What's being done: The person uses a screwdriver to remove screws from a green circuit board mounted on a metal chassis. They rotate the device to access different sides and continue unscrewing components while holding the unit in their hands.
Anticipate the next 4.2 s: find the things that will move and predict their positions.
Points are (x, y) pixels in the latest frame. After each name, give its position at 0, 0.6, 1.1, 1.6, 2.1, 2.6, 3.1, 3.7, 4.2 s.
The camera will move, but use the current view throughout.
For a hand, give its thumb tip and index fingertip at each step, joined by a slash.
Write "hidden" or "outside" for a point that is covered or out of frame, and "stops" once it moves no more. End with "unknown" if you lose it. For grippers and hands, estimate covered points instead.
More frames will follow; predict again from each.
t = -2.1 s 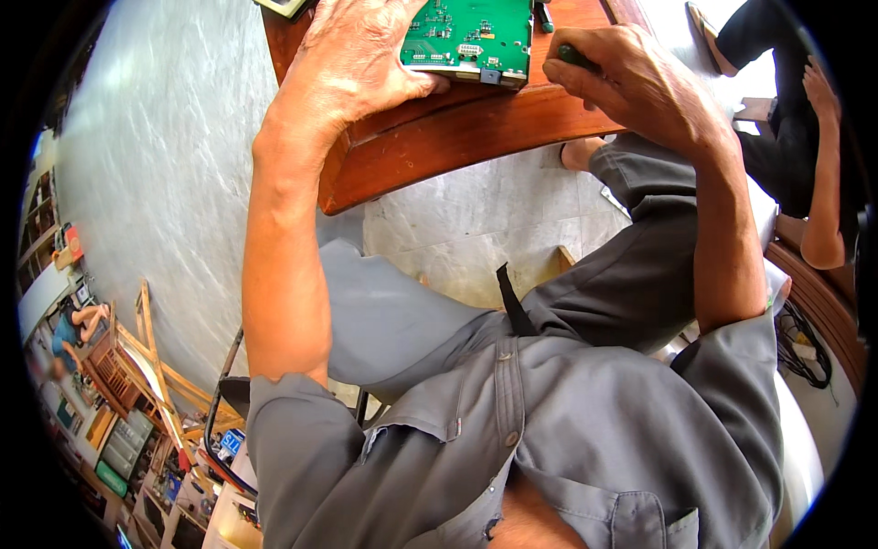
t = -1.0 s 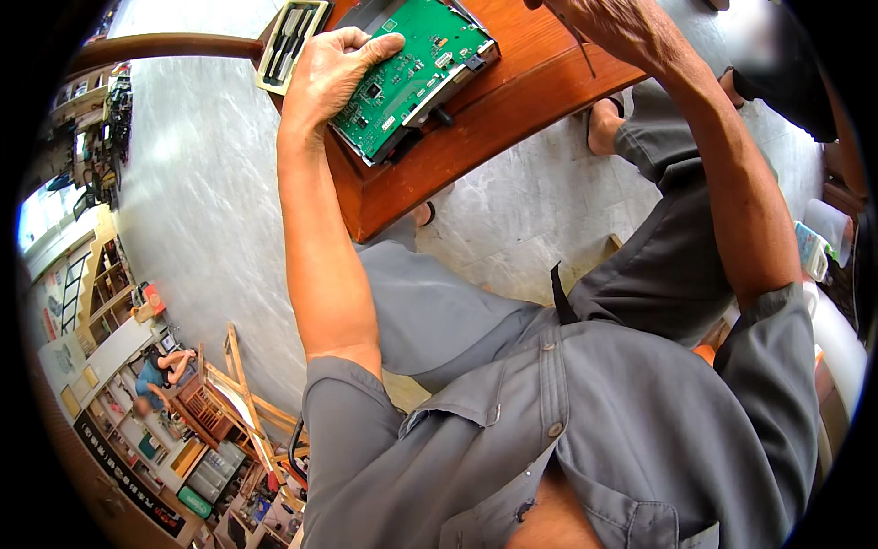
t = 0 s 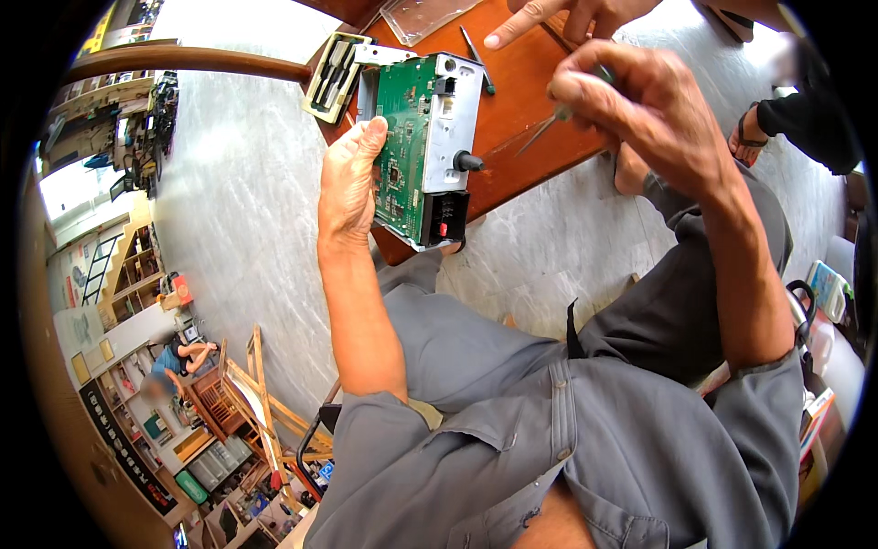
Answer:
metal chassis with green circuit board: (423, 148) (401, 161) (401, 167) (397, 174) (402, 176) (410, 174) (416, 163) (389, 157) (381, 152)
screwdriver with translucent green handle: (560, 114) (554, 122) (545, 145) (562, 146) (517, 190) (538, 147) (555, 79) (541, 62) (521, 88)
left hand: (381, 114)/(401, 122) (345, 129)/(382, 123) (345, 146)/(379, 157) (337, 158)/(380, 146) (341, 158)/(383, 156) (344, 143)/(384, 142) (356, 117)/(388, 121) (318, 127)/(349, 112) (317, 139)/(333, 120)
right hand: (560, 85)/(565, 91) (557, 102)/(562, 105) (551, 132)/(559, 123) (600, 138)/(585, 114) (548, 219)/(546, 168) (579, 121)/(558, 105) (573, 45)/(563, 59) (539, 18)/(548, 47) (518, 46)/(528, 70)

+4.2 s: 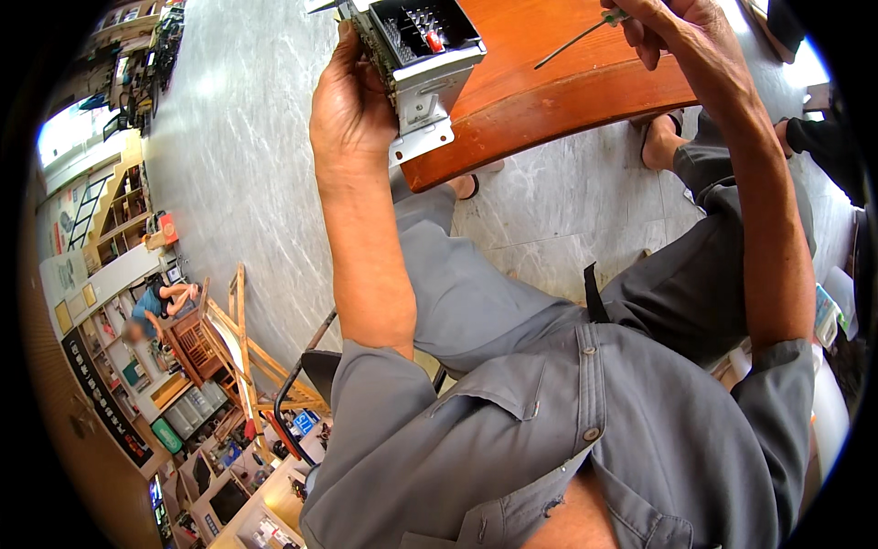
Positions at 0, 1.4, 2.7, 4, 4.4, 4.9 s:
metal chassis with green circuit board: (418, 66) (427, 70) (405, 35) (450, 55) (464, 60) (464, 52)
screwdriver with translucent green handle: (606, 19) (550, 29) outside (596, 1) stops
left hand: (347, 43)/(370, 24) (367, 50)/(380, 27) (344, 25)/(366, 15) (424, 27)/(406, 69) (436, 32)/(416, 77) (409, 15)/(433, 43)
right hand: outside/(614, 6) (590, 40)/(583, 27) (611, 0)/outside outside outside outside

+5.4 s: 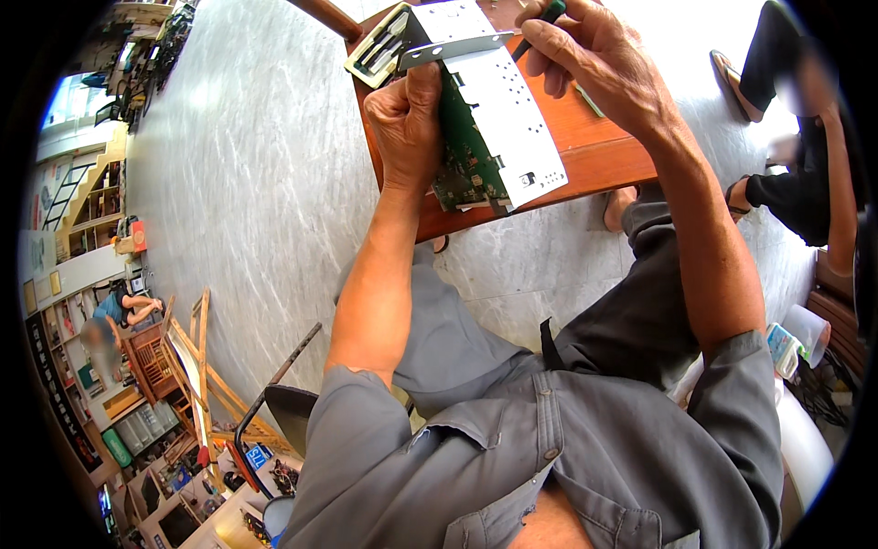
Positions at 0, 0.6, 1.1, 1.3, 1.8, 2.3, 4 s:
metal chassis with green circuit board: (483, 113) (463, 123) (444, 129) (441, 133) (454, 125) (464, 125) (495, 114)
black precision screwdriver with green cap: (532, 36) (523, 67) (493, 76) (486, 80) (592, 157) (548, 171) (547, 145)
left hand: (421, 65)/(447, 110) (386, 69)/(445, 87) (341, 86)/(415, 69) (330, 86)/(410, 66) (355, 69)/(412, 49) (374, 61)/(425, 48) (414, 50)/(438, 53)
right hand: (530, 24)/(528, 31) (504, 76)/(496, 72) (476, 91)/(473, 72) (478, 102)/(469, 77) (652, 193)/(580, 63) (546, 250)/(541, 139) (503, 143)/(569, 140)

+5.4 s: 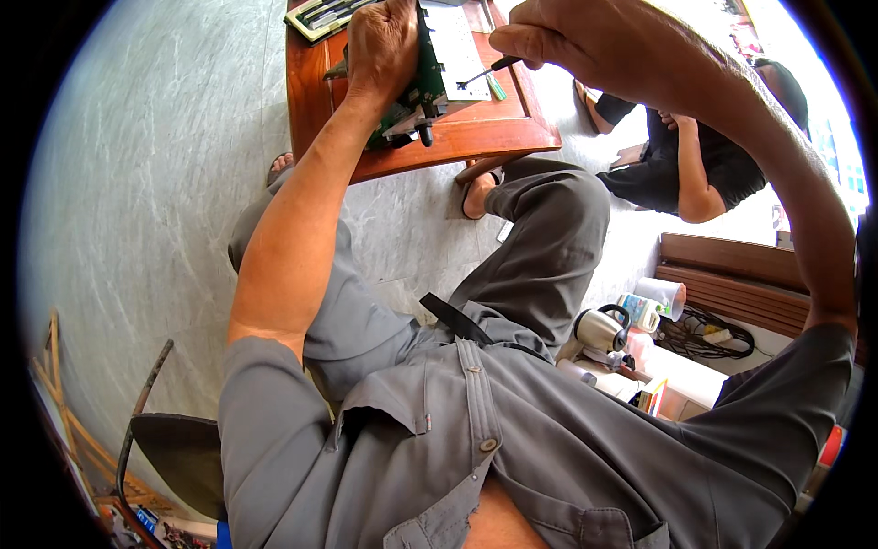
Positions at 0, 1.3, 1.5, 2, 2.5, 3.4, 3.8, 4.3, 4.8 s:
black precision screwdriver with green cap: (505, 62) (504, 68) (500, 66) (484, 70) (504, 72) (495, 69) (503, 66) (489, 67) (494, 66)
left hand: (397, 15)/(389, 12) (381, 32)/outside (379, 33)/outside (384, 29)/outside (380, 29)/outside (381, 19)/outside (383, 16)/outside (377, 25)/outside (375, 26)/(377, 0)
right hand: (505, 47)/(563, 61) (507, 38)/(498, 41) (500, 45)/(503, 52) (543, 69)/(539, 64) (501, 46)/(536, 75) (488, 46)/(537, 68) (486, 58)/(518, 68) (492, 50)/(554, 73) (482, 51)/(541, 75)

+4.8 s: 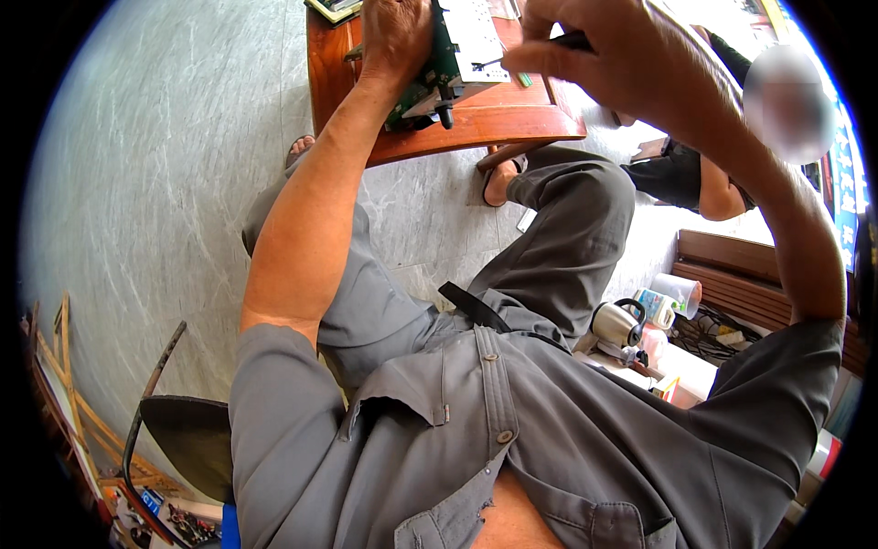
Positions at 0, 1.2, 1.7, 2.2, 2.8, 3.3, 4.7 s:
metal chassis with green circuit board: (460, 48) (466, 48) (459, 48) (454, 44) (452, 55) (443, 55) (437, 57)
black precision screwdriver with green cap: (535, 51) (533, 48) (530, 48) (524, 47) (529, 42) (515, 48) (515, 41)
left hand: (405, 8)/outside outside outside (407, 8)/outside outside/(443, 6) outside/(446, 1) (425, 4)/outside
right hand: (524, 35)/(582, 64) (536, 48)/(595, 59) (521, 24)/(590, 65) (519, 29)/(562, 49) (524, 3)/(569, 54) (521, 17)/(585, 57) (511, 24)/(558, 44)

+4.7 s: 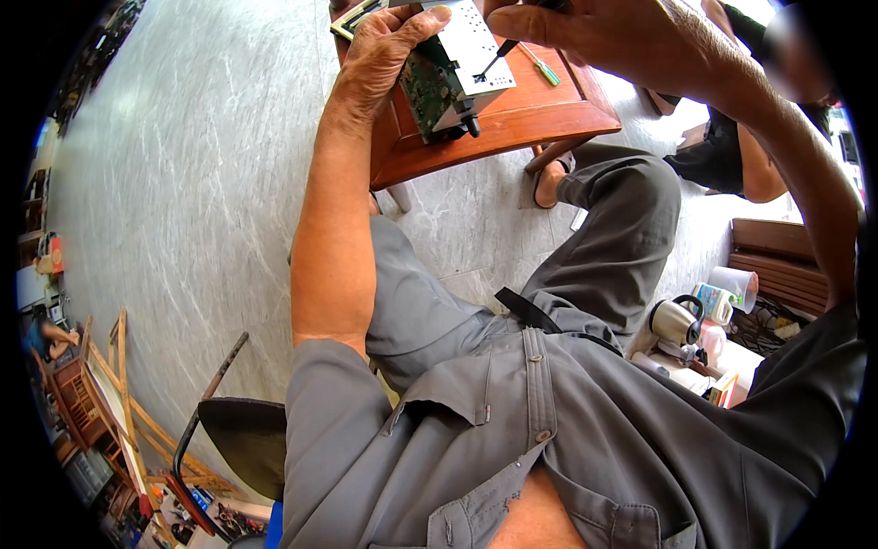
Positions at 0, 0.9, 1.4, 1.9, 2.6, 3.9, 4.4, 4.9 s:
metal chassis with green circuit board: (456, 69) (447, 69) (449, 69) (450, 71) (435, 76) (432, 86) (419, 99) (446, 68)
black precision screwdriver with green cap: (509, 45) (496, 52) (496, 51) (498, 57) (467, 69) hidden hidden (480, 57)
left hand: (432, 21)/(439, 14) (433, 16)/(440, 12) (426, 12)/(437, 11) (421, 10)/(431, 3) (413, 9)/(423, 8) (378, 27)/(403, 23) (363, 38)/(382, 28) (396, 22)/(418, 12)
right hand: (500, 29)/(551, 40) (516, 53)/(535, 36) (505, 35)/(503, 25) (504, 39)/(566, 41) (482, 40)/(517, 28) (488, 46)/(458, 22) (471, 54)/(463, 41) (490, 33)/(495, 32)

